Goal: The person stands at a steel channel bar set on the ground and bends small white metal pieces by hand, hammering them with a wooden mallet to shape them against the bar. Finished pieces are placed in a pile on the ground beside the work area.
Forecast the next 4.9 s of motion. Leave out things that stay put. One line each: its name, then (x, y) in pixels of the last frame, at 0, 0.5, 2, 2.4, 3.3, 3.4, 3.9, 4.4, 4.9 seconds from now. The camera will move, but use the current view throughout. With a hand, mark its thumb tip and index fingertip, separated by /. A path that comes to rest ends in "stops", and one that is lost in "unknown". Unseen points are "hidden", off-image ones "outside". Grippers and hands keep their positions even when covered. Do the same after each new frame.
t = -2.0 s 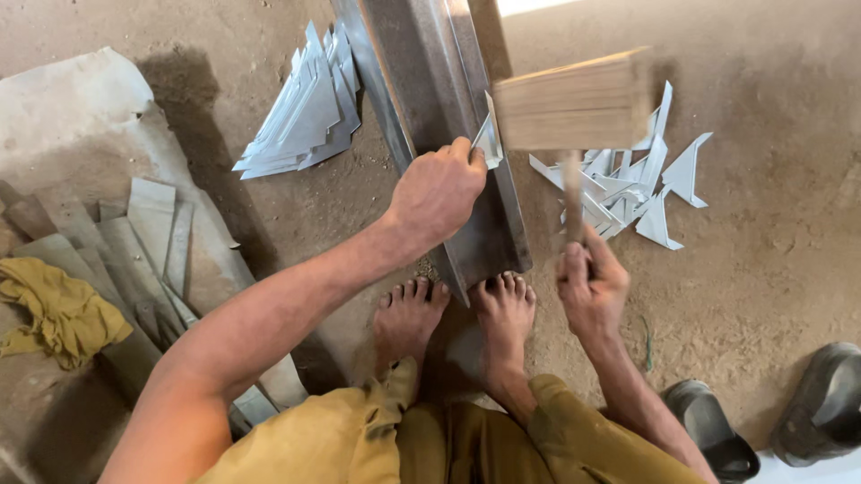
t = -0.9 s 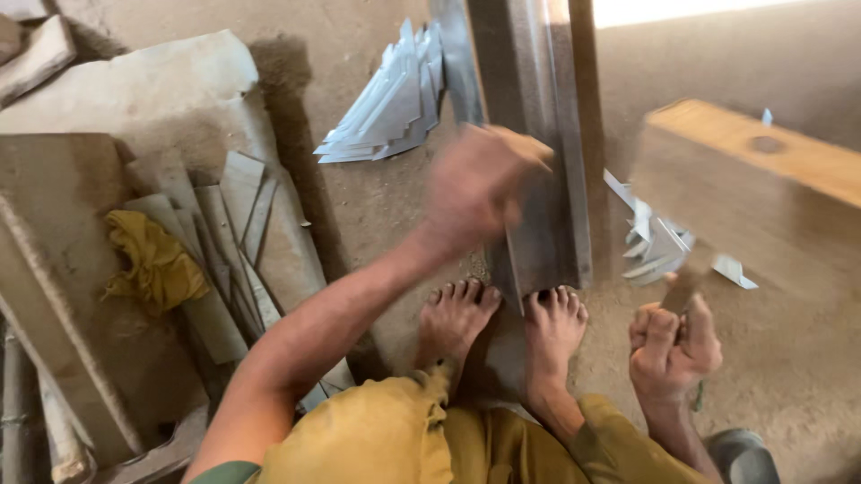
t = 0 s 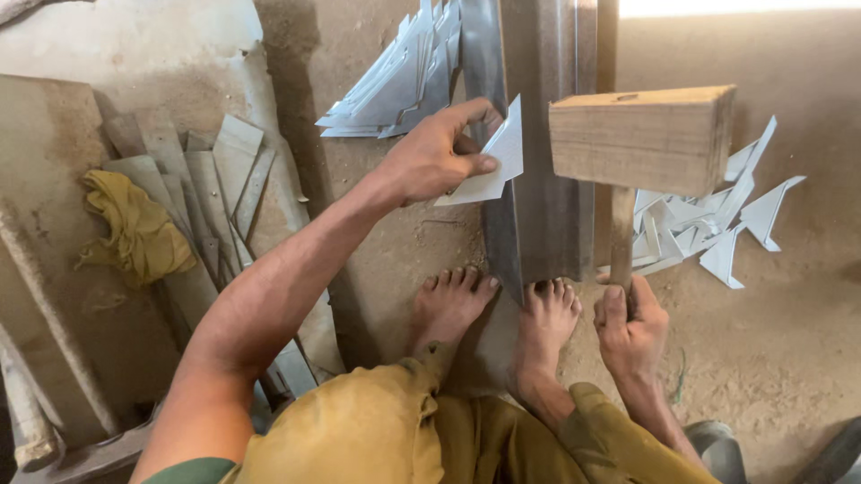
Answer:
wooden mallet: (638, 141) (721, 172) (731, 247) (641, 116) (725, 168) (730, 150) (738, 119) (650, 136) (631, 157)
triangular white metal piece: (494, 161) (496, 165) (486, 159) (488, 154) (528, 136) (599, 140) (553, 121) (551, 123) (573, 262)
left hand: (497, 166)/(498, 138) (495, 169)/(498, 144) (482, 168)/(482, 143) (481, 170)/(472, 149) (527, 196)/(510, 179) (554, 129)/(560, 116) (539, 104)/(542, 88) (546, 106)/(546, 87) (540, 281)/(544, 272)
right hand: (611, 285)/(603, 281) (630, 284)/(622, 286) (622, 307)/(611, 289) (595, 275)/(582, 289) (626, 290)/(617, 286) (645, 290)/(652, 272) (653, 278)/(672, 244) (612, 292)/(627, 264) (578, 297)/(616, 261)

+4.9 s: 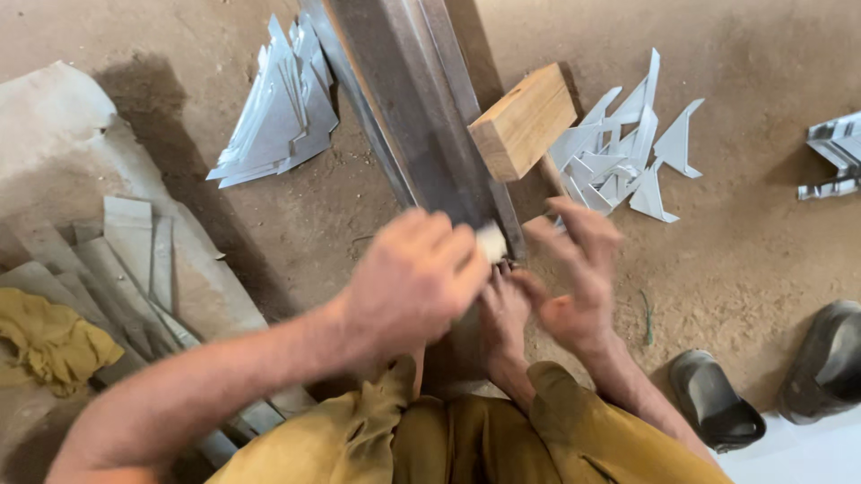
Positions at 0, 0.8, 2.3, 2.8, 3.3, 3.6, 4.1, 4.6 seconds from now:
wooden mallet: (523, 122) (523, 122) (637, 69) (511, 106) (589, 154) (740, 165) (680, 184) (590, 77)
triangular white metal piece: (490, 243) (463, 148) (379, 138) (380, 140) (385, 140) stops
left hand: (465, 271)/(463, 261) (449, 174)/(444, 158) (367, 141)/(366, 140) (366, 141)/(367, 138) (371, 138)/(372, 137) (371, 131)/(370, 139) (376, 131)/(373, 137) (373, 126)/(374, 128)
right hand: (516, 272)/(537, 229) (528, 218)/(540, 197) (607, 240)/(609, 230) (558, 259)/(555, 268) (558, 261)/(558, 268) (636, 285)/(606, 271) (566, 275)/(554, 274) (559, 240)/(544, 262)

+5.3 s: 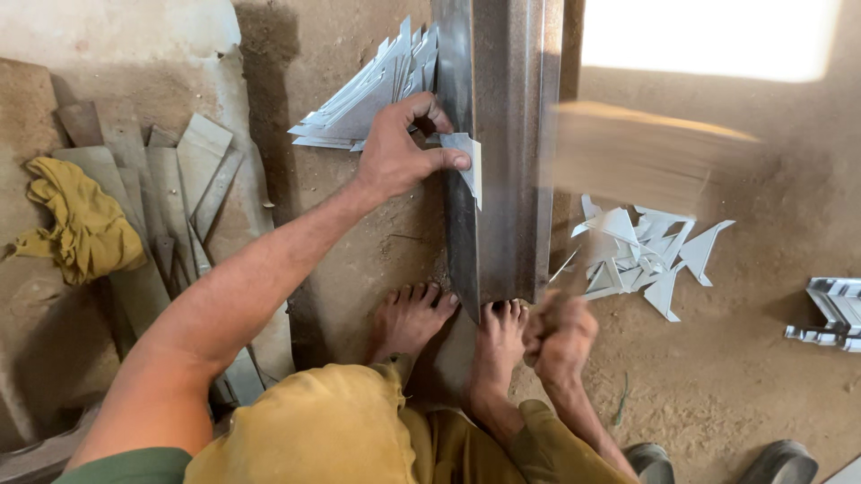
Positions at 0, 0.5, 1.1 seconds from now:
wooden mallet: (646, 161) (613, 160) (645, 195)
triangular white metal piece: (465, 160) (467, 161) (541, 178)
left hand: (471, 164)/(447, 135) (473, 164)/(449, 128) (500, 216)/(515, 198)
right hand: (583, 303)/(550, 314) (562, 293)/(541, 310) (584, 308)/(587, 283)

